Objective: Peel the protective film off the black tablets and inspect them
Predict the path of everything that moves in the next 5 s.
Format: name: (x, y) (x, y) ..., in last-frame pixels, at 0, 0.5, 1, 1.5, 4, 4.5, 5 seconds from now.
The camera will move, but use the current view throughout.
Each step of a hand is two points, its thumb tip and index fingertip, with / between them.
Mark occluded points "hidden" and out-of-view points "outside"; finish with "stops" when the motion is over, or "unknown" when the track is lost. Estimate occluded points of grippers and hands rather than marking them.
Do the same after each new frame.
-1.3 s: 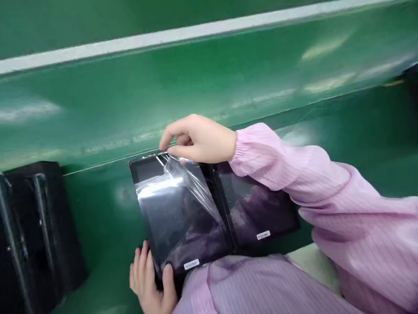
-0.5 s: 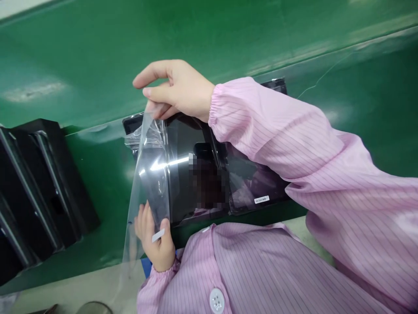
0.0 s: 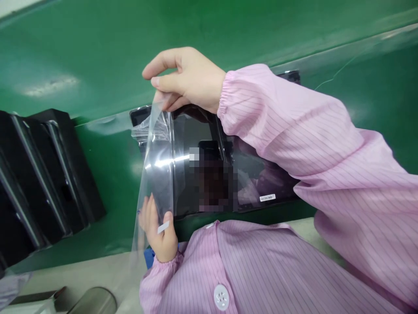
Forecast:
clear protective film: (154, 174) (189, 149) (185, 160) hidden (166, 162) stops
clear protective film: (263, 166) (263, 166) (263, 166) (263, 166) (263, 166) (263, 166) (257, 154)
left hand: (168, 211)/(154, 195) (181, 209)/(149, 192) (181, 208)/(151, 191) (180, 209)/(150, 191) (267, 195)/(265, 163) (221, 173)/(222, 146) (212, 176)/(200, 141)
right hand: (154, 83)/(144, 77) (178, 99)/(159, 87) (142, 112)/(162, 114) unknown

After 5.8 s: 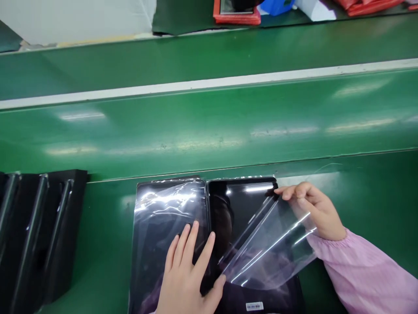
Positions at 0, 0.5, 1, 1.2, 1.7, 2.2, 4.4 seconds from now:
black tablet: (170, 244) (170, 244) (170, 244) (170, 244) (170, 244) (170, 244) (159, 255)
black tablet: (253, 249) (253, 249) (253, 249) (253, 249) (253, 249) (253, 249) (234, 236)
clear protective film: (170, 244) (170, 244) (170, 244) (170, 244) (170, 244) (170, 244) (156, 255)
clear protective film: (271, 244) (275, 258) (276, 275) (299, 284) (264, 263) (230, 264) hidden
right hand: (294, 196)/(296, 200) (319, 237)/(322, 240) (354, 304)/(362, 306) (340, 256)/(346, 255) (239, 186)/(240, 186) (249, 174)/(245, 162) (250, 210)/(247, 178)

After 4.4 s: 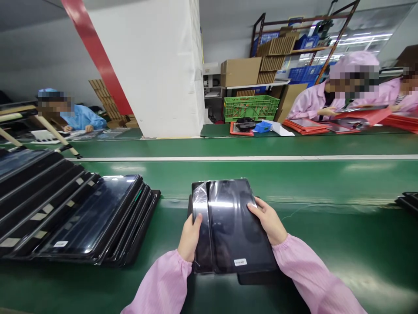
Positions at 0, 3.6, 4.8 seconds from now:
black tablet: (204, 227) (225, 205) (226, 220)
black tablet: (240, 225) (236, 201) (238, 217)
clear protective film: (202, 227) (221, 206) (222, 219)
clear protective film: (240, 229) (240, 206) (243, 223)
left hand: (202, 210)/(205, 211) (212, 191)/(221, 196) (215, 191)/(224, 198)
right hand: (245, 203)/(245, 197) (229, 188)/(223, 176) (234, 200)/(231, 175)

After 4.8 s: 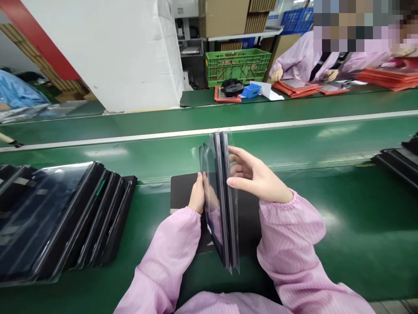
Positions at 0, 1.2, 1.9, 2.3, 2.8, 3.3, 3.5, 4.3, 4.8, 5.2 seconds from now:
black tablet: (216, 201) (215, 217) (215, 217) (214, 219) (216, 221) (220, 228) (220, 228) (218, 234) (207, 237) (217, 233)
black tablet: (229, 199) (226, 217) (226, 217) (226, 218) (227, 220) (233, 227) (233, 228) (232, 234) (220, 235) (229, 232)
clear protective film: (211, 201) (207, 224) (205, 227) (205, 228) (207, 230) hidden hidden hidden hidden hidden
clear protective film: (234, 202) (231, 223) hidden hidden hidden hidden hidden hidden hidden hidden
right hand: (224, 181)/(219, 148) (222, 190)/(218, 148) (224, 185)/(218, 148) (223, 185)/(218, 148) (221, 198)/(218, 148) (231, 190)/(224, 163) (233, 190)/(225, 165) (227, 201)/(223, 176) (216, 210)/(207, 181) (221, 200)/(213, 176)

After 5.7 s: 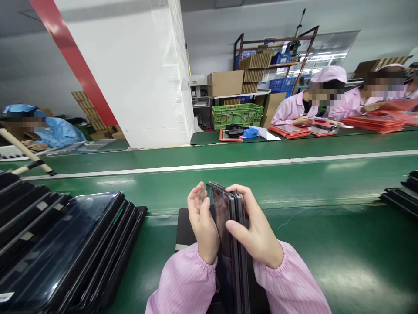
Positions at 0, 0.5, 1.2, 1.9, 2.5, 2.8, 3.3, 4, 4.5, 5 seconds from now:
black tablet: (227, 244) (216, 224) (211, 230) (218, 225) (220, 225) (221, 231) (219, 237) (215, 260) (219, 263) (215, 264)
black tablet: (241, 244) (226, 215) (223, 224) (231, 219) (233, 220) (234, 226) (232, 233) (229, 258) (234, 262) (229, 262)
clear protective film: (223, 242) (211, 229) (207, 232) (214, 228) (215, 227) (217, 233) (214, 239) (209, 261) (214, 264) (209, 264)
left hand: (205, 197)/(201, 187) (189, 185)/(202, 195) (187, 182)/(196, 196) (192, 182)/(191, 200) (195, 182)/(193, 199) (196, 183)/(195, 200) (197, 184)/(204, 199) (205, 189)/(213, 205) (207, 195)/(218, 211) (205, 192)/(214, 208)
right hand: (226, 218)/(225, 193) (223, 250)/(233, 205) (222, 283)/(208, 205) (234, 279)/(216, 202) (236, 280)/(217, 203) (238, 297)/(218, 208) (233, 272)/(216, 218) (239, 270)/(219, 246) (235, 279)/(217, 233) (236, 267)/(214, 224)

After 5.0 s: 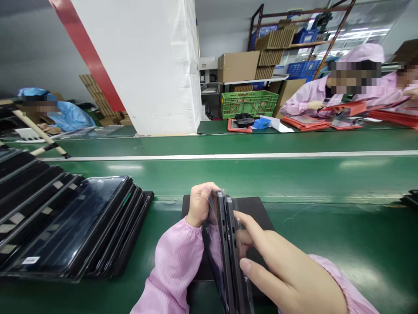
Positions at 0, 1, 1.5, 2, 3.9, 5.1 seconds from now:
black tablet: (221, 251) (224, 248) (221, 244) (200, 224) (201, 236) (203, 242)
black tablet: (235, 251) (237, 247) (236, 243) (210, 216) (211, 234) (213, 237)
clear protective film: (215, 251) (218, 248) (215, 239) (196, 226) (197, 239) (198, 240)
left hand: (213, 181)/(221, 198) (211, 183)/(225, 191) (195, 191)/(201, 183) (181, 171)/(187, 172) (186, 178)/(193, 175) (191, 193)/(201, 183)
right hand: (242, 256)/(221, 213) (235, 249)/(221, 209) (221, 246)/(222, 203) (206, 276)/(195, 237) (206, 263)/(201, 239) (202, 255)/(201, 241)

